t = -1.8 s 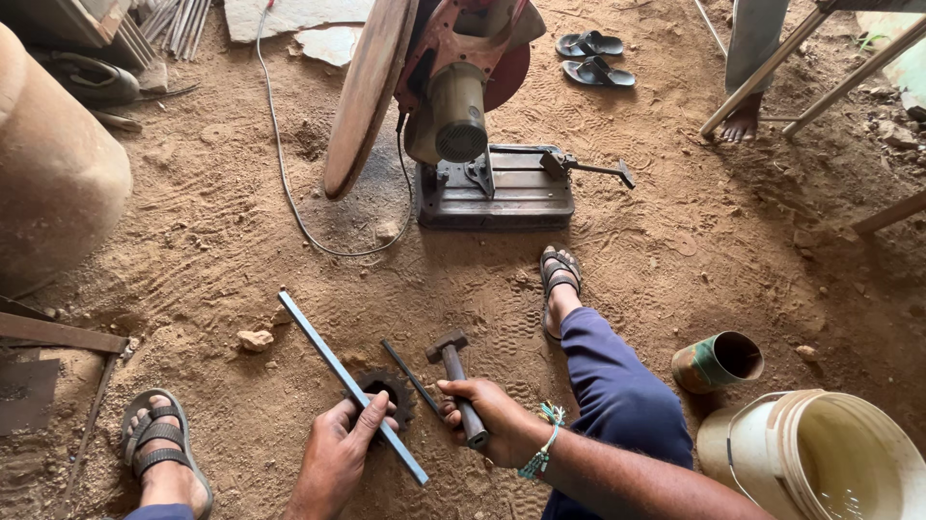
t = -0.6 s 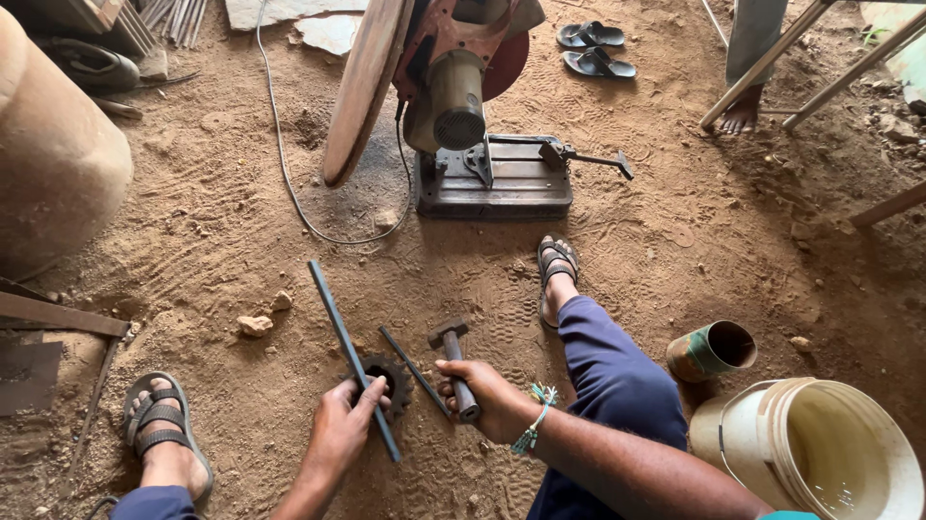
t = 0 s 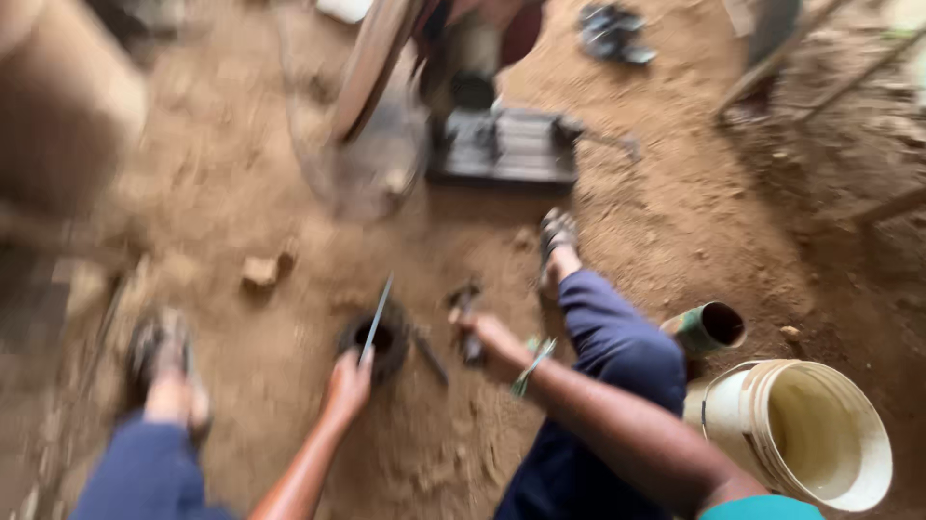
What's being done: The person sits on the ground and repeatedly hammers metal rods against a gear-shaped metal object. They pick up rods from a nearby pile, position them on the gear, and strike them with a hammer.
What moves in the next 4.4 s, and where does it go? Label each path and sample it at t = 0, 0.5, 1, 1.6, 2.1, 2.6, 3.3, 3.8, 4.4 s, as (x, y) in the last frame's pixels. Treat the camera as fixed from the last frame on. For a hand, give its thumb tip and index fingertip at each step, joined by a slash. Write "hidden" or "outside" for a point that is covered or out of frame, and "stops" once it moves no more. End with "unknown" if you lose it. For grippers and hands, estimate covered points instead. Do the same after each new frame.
long square metal rod: (369, 338) (377, 361) (384, 362) (366, 370) (366, 373) (365, 371) (372, 371) (361, 369) (358, 373)
metal hammer: (469, 321) (469, 328) (435, 347) (429, 325) (421, 322) (423, 311) (428, 310) (428, 318) (421, 322)
left hand: (372, 346)/(362, 359) (378, 378)/(380, 382) (388, 372)/(387, 376) (361, 379)/(369, 385) (356, 384)/(365, 387) (361, 381)/(366, 384) (369, 386)/(370, 382) (363, 386)/(364, 394) (358, 390)/(355, 390)
right hand: (457, 320)/(452, 321) (464, 324)/(462, 339) (428, 362)/(438, 361) (443, 343)/(449, 336) (434, 338)/(440, 340) (433, 332)/(440, 334) (438, 327)/(443, 324) (436, 332)/(441, 331) (433, 338)/(439, 327)

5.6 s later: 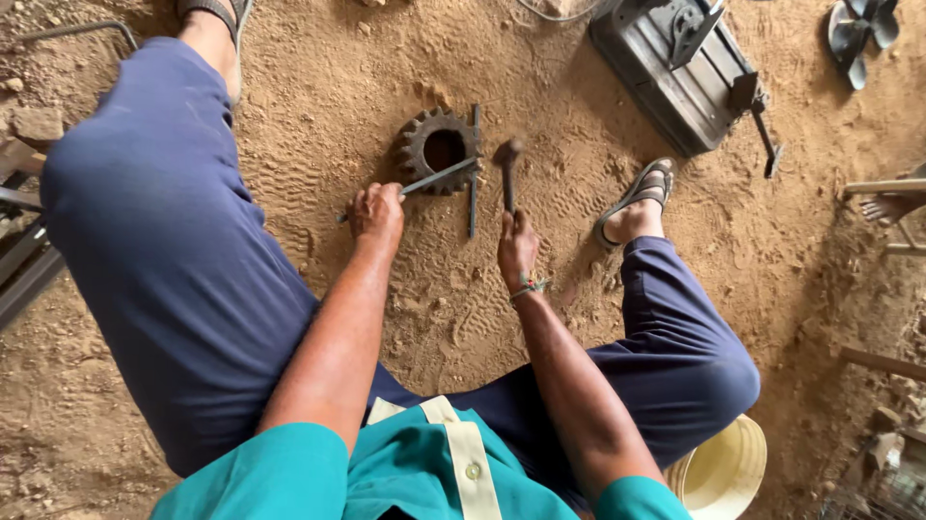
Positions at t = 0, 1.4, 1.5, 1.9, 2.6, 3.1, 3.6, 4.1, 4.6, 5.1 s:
long square metal rod: (409, 188) (406, 196) (405, 198) (402, 197) (415, 197) (411, 193) (409, 205) stops
metal hammer: (509, 195) (497, 188) (498, 198) (504, 188) (498, 200) (499, 203) (513, 181) (531, 181) (537, 175) (537, 175)
left hand: (394, 190)/(397, 194) (399, 202)/(390, 199) (399, 202)/(390, 198) (396, 202)/(388, 197) (404, 203)/(397, 218) (403, 204)/(395, 203) (401, 209)/(384, 216) (395, 212)/(378, 216) (400, 215)/(377, 218) (391, 210)/(380, 223)
right hand: (510, 212)/(513, 211) (498, 209)/(495, 210) (500, 213)/(489, 220) (502, 204)/(489, 211) (500, 209)/(490, 215) (502, 209)/(491, 213) (511, 204)/(503, 203) (528, 197)/(516, 203) (533, 195)/(526, 191) (535, 201)/(530, 196)

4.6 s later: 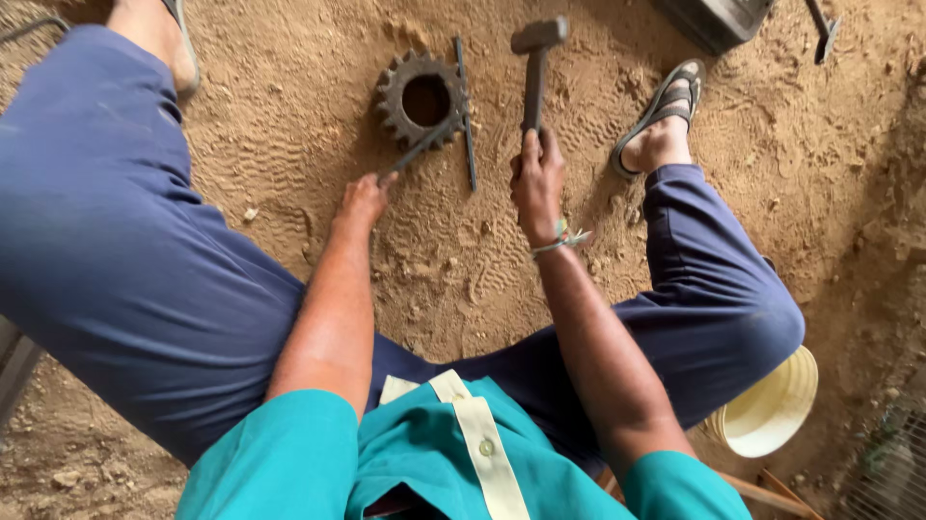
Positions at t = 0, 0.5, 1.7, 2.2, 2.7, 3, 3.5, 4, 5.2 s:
long square metal rod: (402, 163) (404, 160) (396, 166) (395, 169) (396, 170) (409, 157) (423, 140) (408, 163) (398, 155)
metal hammer: (532, 108) (535, 106) (494, 155) (499, 151) (510, 145) (528, 129) (536, 134) (522, 139) (505, 136)
left hand: (396, 174)/(375, 180) (387, 170)/(380, 184) (394, 180)/(377, 191) (384, 183)/(375, 195) (392, 179)/(374, 191) (410, 170)/(393, 170) (417, 154)/(398, 148) (401, 172)/(386, 187) (377, 178)/(375, 169)
right hand: (530, 133)/(524, 129) (535, 138)/(531, 132) (502, 178)/(504, 173) (508, 170)/(514, 165) (514, 165)/(512, 167) (529, 148)/(525, 147) (536, 150)/(528, 151) (522, 154)/(517, 155) (508, 158)/(514, 149)

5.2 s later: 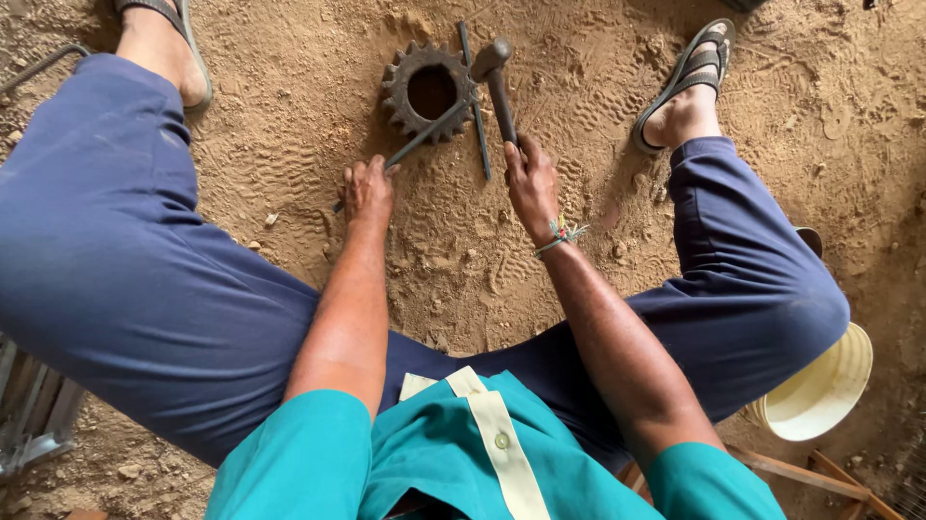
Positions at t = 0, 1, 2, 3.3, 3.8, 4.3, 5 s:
left hand: (384, 176)/(383, 167) (380, 177)/(381, 171) (380, 177)/(382, 169) (403, 173)/(388, 188) (400, 178)/(388, 191) (398, 182)/(393, 191) (381, 181)/(391, 194)
right hand: (510, 146)/(518, 135) (520, 149)/(521, 142) (506, 163)/(509, 151) (523, 142)/(517, 141) (513, 150)/(517, 147) (507, 156)/(513, 148) (501, 165)/(504, 153)

